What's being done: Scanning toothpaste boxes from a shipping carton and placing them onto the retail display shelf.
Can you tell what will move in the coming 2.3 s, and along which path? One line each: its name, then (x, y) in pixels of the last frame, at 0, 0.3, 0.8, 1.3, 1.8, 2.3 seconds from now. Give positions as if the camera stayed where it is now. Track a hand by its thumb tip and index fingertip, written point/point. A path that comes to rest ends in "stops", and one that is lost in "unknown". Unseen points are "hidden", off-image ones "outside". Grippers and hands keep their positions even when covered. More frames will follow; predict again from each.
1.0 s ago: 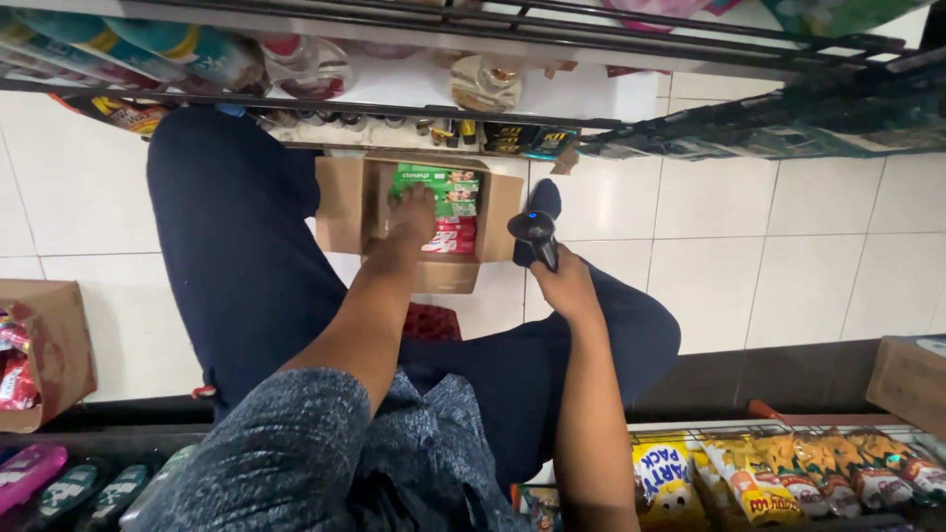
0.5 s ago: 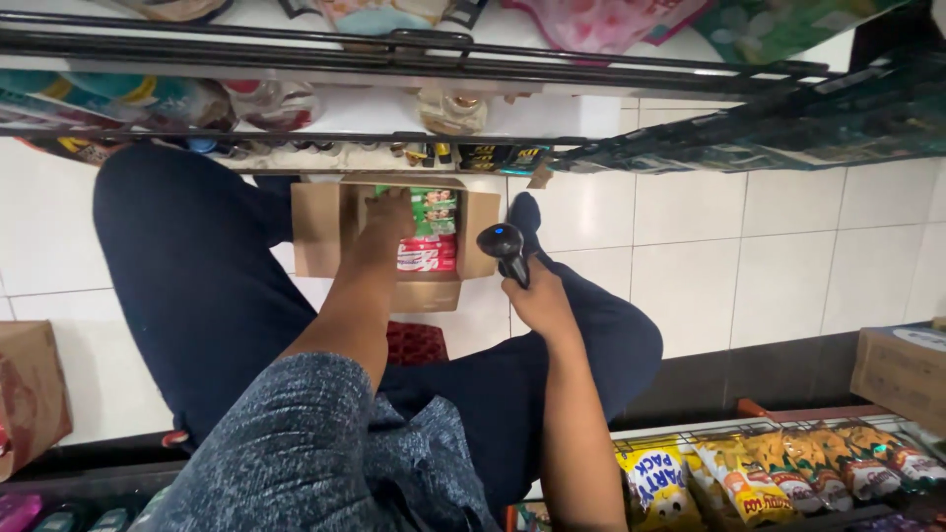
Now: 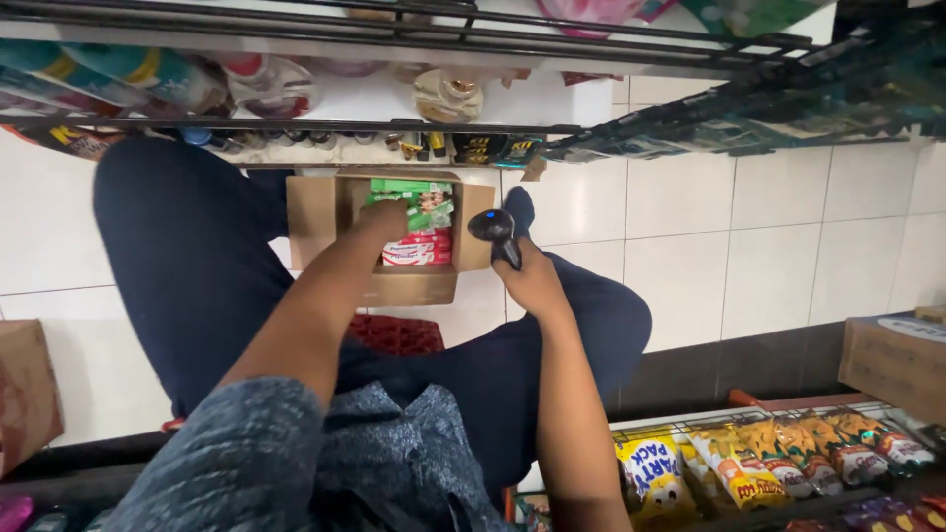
black handheld barcode scanner: (495, 232) (499, 188) (482, 208) (488, 219) stops
green toothpaste box: (418, 214) (431, 192) (414, 183) stops
left hand: (399, 222)/(401, 210) (391, 218)/(390, 188) (402, 212)/(384, 181) (406, 218)/(385, 190) (402, 218)/(383, 191) (403, 214)/(382, 181)
right hand: (499, 261)/(507, 252) (497, 221)/(496, 211) (486, 237)/(500, 205) (488, 250)/(494, 225) (487, 246)/(494, 222) (482, 251)/(488, 231)

